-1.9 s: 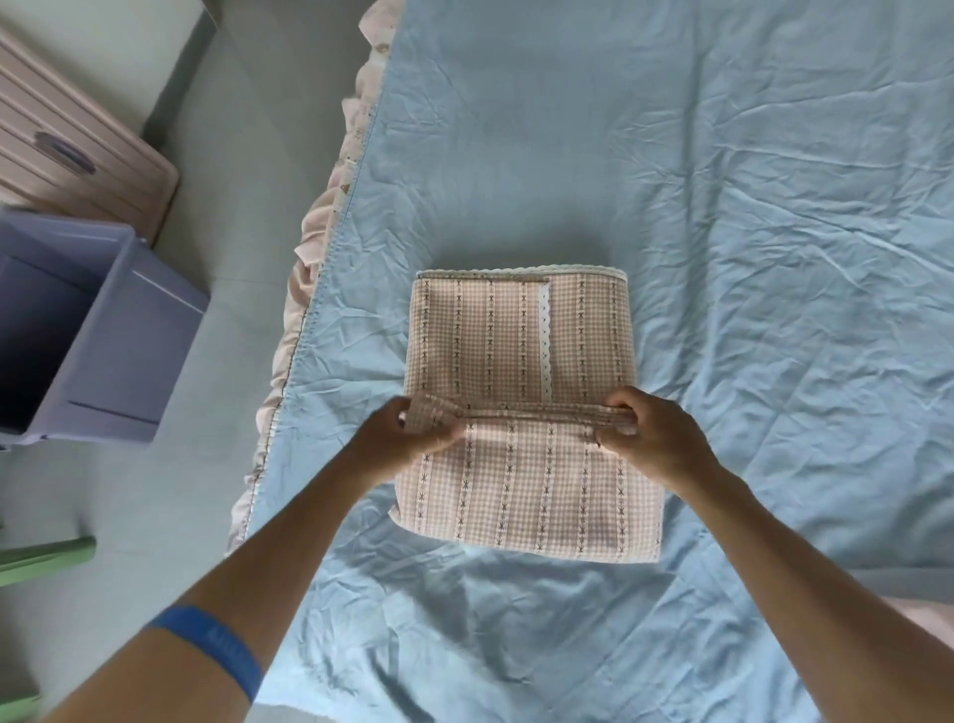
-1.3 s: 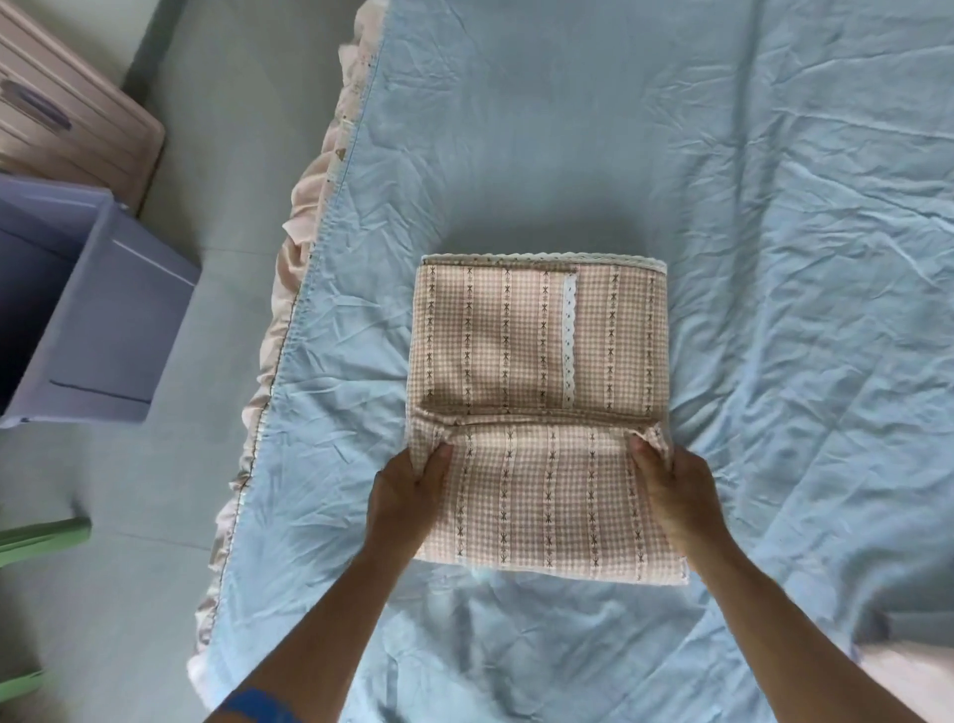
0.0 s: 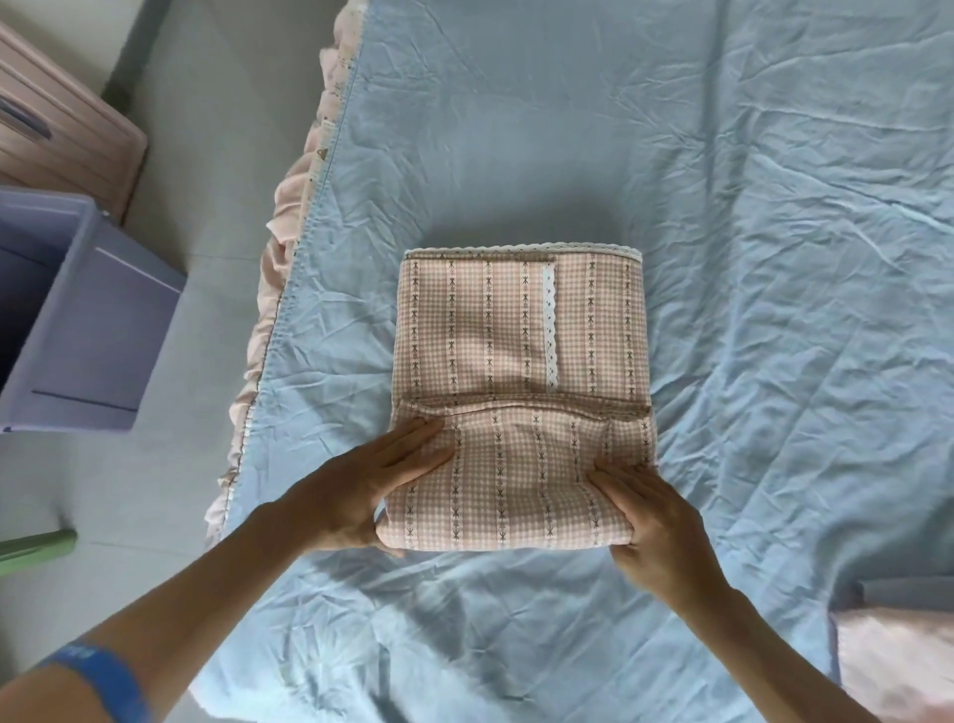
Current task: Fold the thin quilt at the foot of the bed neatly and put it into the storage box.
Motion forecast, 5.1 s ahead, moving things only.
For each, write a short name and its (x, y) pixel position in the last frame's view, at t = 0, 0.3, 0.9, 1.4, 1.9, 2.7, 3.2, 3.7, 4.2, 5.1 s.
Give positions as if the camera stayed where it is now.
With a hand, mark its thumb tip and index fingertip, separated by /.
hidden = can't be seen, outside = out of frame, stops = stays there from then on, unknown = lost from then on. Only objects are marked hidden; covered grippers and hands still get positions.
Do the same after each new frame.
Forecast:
pink checked thin quilt: (522, 400) (510, 458) (523, 480) (516, 473) (528, 481) (507, 577) outside outside outside outside
left hand: (418, 535)/(451, 440) (391, 600)/(426, 512) (437, 421)/(424, 413) (489, 476)/(479, 415) (446, 448)/(392, 404) (461, 573)/(449, 545) outside outside outside (8, 254)/outside
right hand: (624, 539)/(593, 474) (622, 607)/(581, 552) (622, 408)/(631, 388) (541, 459)/(562, 414) (548, 449)/(568, 407) (528, 562)/(517, 539) unknown

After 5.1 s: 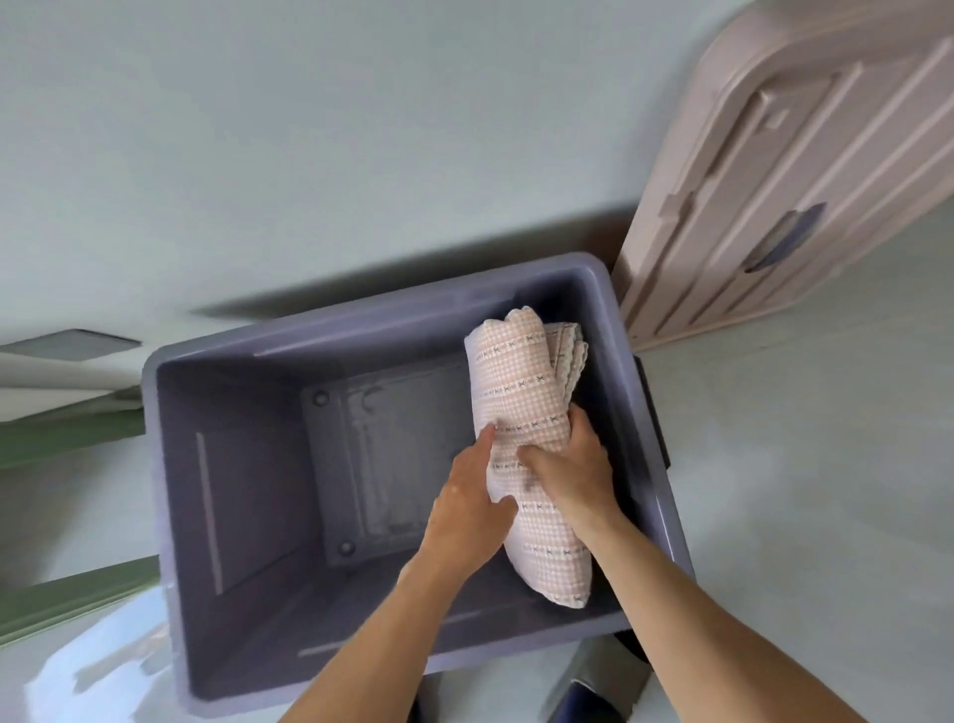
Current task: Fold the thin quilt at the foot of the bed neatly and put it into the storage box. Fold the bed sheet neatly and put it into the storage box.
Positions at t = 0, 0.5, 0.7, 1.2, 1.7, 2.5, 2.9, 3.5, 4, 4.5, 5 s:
pink checked thin quilt: (531, 447) (535, 439) (537, 435) (531, 426) (540, 413) stops
left hand: (514, 497)/(497, 420) (554, 474)/(532, 405) (545, 479)/(536, 413) (520, 535)/(522, 467) (337, 606)/(283, 479) unknown
right hand: (519, 447)/(544, 407) (544, 438)/(569, 417) (555, 458)/(586, 417) (582, 496)/(590, 469) (448, 546)/(461, 439) unknown

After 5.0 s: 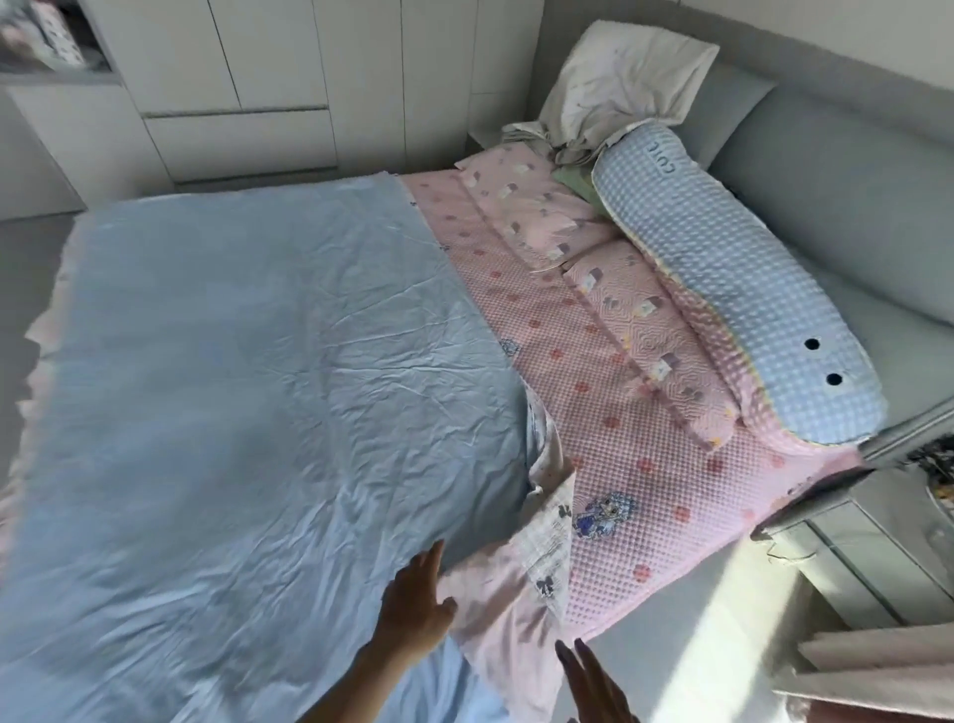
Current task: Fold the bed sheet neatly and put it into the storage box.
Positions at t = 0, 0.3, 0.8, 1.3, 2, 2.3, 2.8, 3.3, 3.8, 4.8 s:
light blue bed sheet: (261, 417) (261, 417) (261, 417) (389, 475) (364, 478) (394, 485) (412, 488) (354, 503) (276, 545) (240, 575)
left hand: (455, 588)/(441, 527) (481, 543)/(473, 517) (527, 551)/(499, 529) (626, 546)/(623, 535) (538, 603)/(531, 553) (548, 614)/(540, 561) (566, 613)/(545, 566) (512, 560)/(510, 563) (398, 640)/(396, 663) outside
right hand: outside/(542, 620) (556, 602)/(525, 551) (520, 489)/(512, 491) (589, 505)/(589, 495) (593, 546)/(599, 524) (612, 565)/(626, 560) (620, 574)/(627, 581) (542, 654)/(555, 657) (364, 583)/(384, 570) (264, 721)/(260, 696)

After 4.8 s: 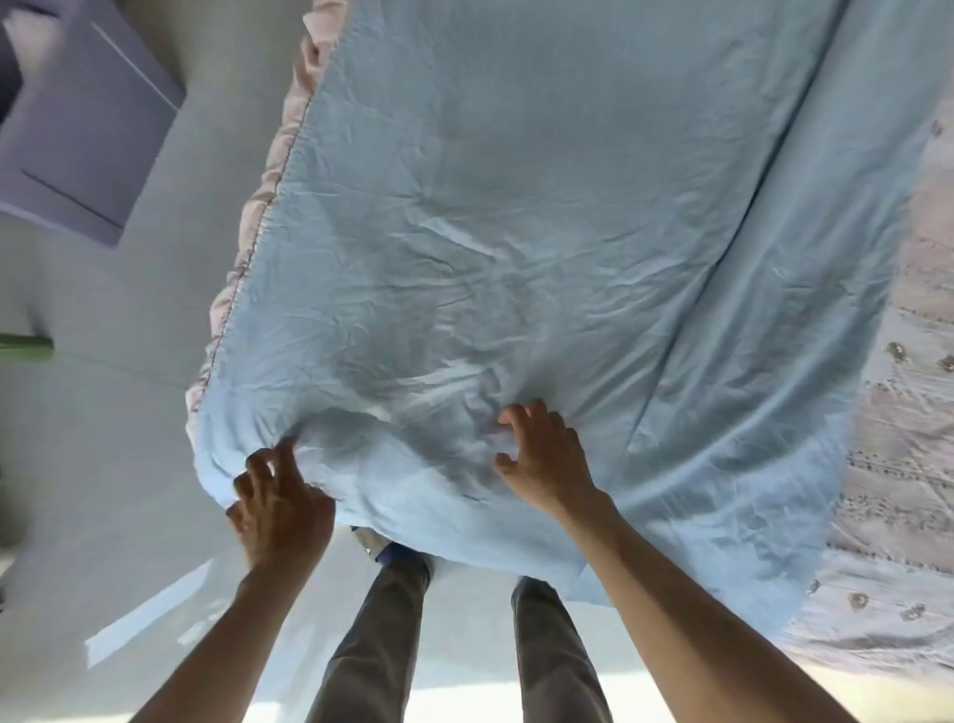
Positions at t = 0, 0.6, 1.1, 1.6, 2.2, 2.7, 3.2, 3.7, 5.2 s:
light blue bed sheet: (552, 268) (599, 287) (597, 271) (560, 257) (414, 299) (385, 299) (444, 246) (671, 149) (671, 149)
left hand: (331, 490)/(322, 434) (640, 510)/(613, 497) (617, 521)/(600, 516) (414, 476)/(406, 490) (233, 501)/(230, 517) (182, 500)/(190, 501) (286, 438)/(265, 384) (273, 410)/(268, 344) unknown
right hand: (513, 447)/(516, 417) (674, 338)/(700, 351) (693, 312)/(713, 326) (542, 210)/(550, 231) (295, 173)/(310, 202) (255, 177)/(270, 202) (400, 513)/(373, 463) (433, 500)/(407, 409) unknown

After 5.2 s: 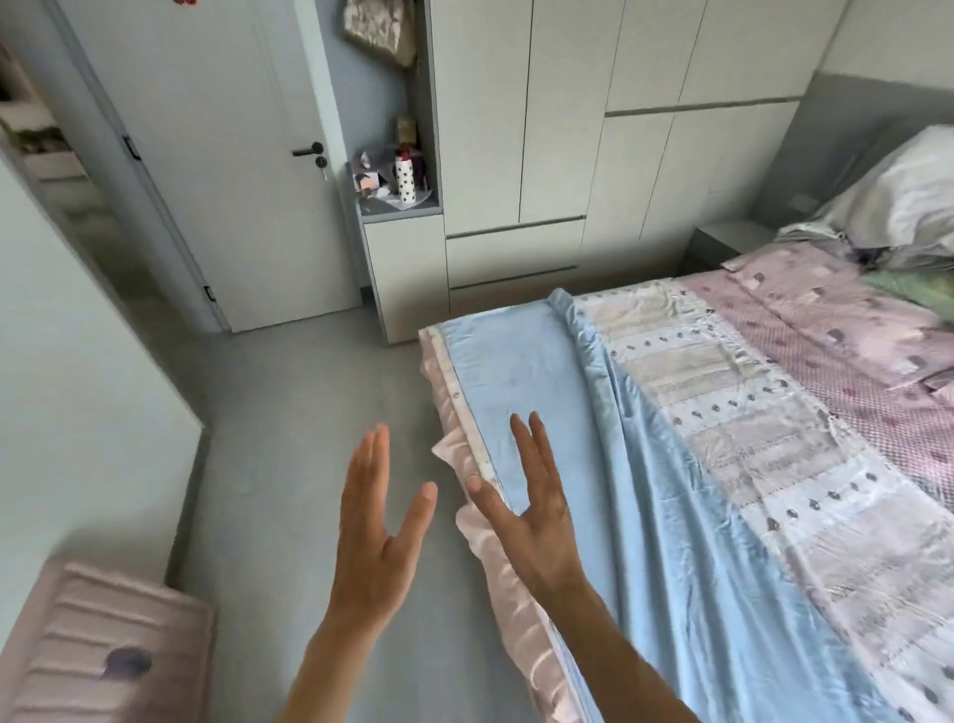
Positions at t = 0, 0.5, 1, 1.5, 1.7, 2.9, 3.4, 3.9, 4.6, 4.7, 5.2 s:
light blue bed sheet: (656, 522) (656, 522) (656, 522) (656, 522) (656, 522) (554, 353) (552, 341) (552, 351) (543, 355) stops
left hand: (429, 480)/(387, 420) (410, 273)/(399, 237) (441, 237)/(443, 210) (469, 219)/(485, 205) (492, 233)/(514, 225) (575, 323)/(575, 324) (577, 305)/(576, 314) (560, 322)/(577, 330) (560, 326)/(579, 332) (560, 326)/(579, 332) (531, 325)/(543, 335)
right hand: (469, 471)/(511, 405) (424, 263)/(464, 253) (458, 217)/(490, 223) (482, 211)/(510, 228) (503, 225)/(525, 248) (565, 336)/(571, 327) (588, 317)/(590, 325) (554, 321)/(552, 323) (524, 320)/(524, 316) (508, 325)/(501, 320) (504, 321)/(511, 318)

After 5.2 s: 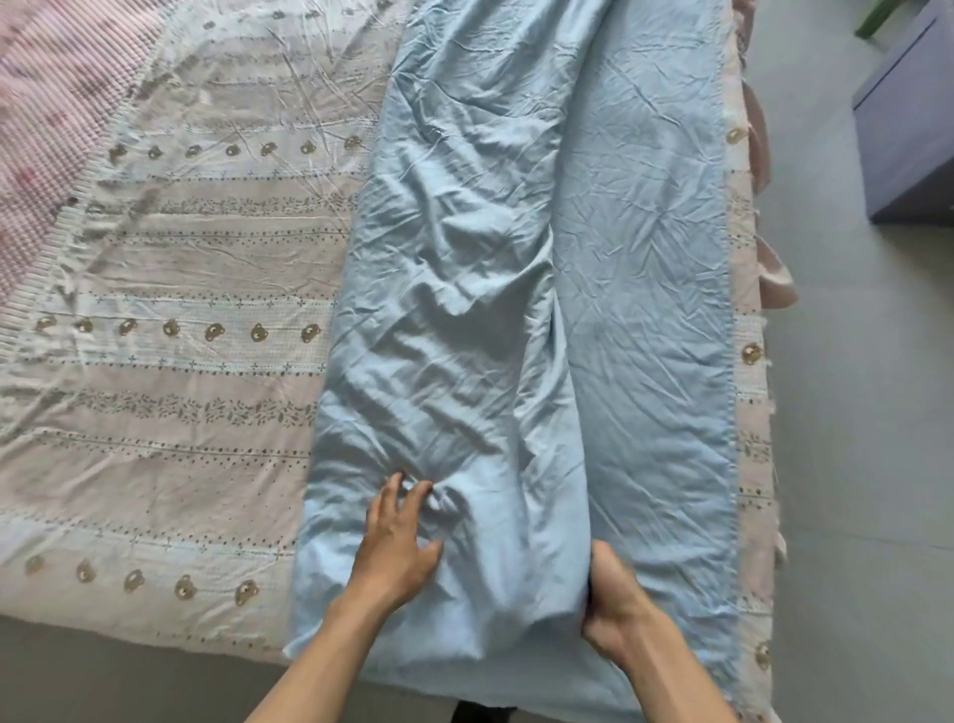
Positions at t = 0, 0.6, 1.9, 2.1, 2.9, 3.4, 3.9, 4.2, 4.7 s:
light blue bed sheet: (529, 328) (537, 341) (550, 386) (547, 384) (477, 209) (477, 209) (477, 209) (477, 209) (519, 177)
left hand: (437, 533)/(428, 475) (387, 561)/(361, 494) (273, 657)/(256, 634) (419, 615)/(427, 539) outside outside outside outside outside
right hand: (547, 529)/(516, 538) (664, 639)/(684, 692) (747, 699)/(744, 690) (714, 641)/(743, 575) outside outside outside outside outside

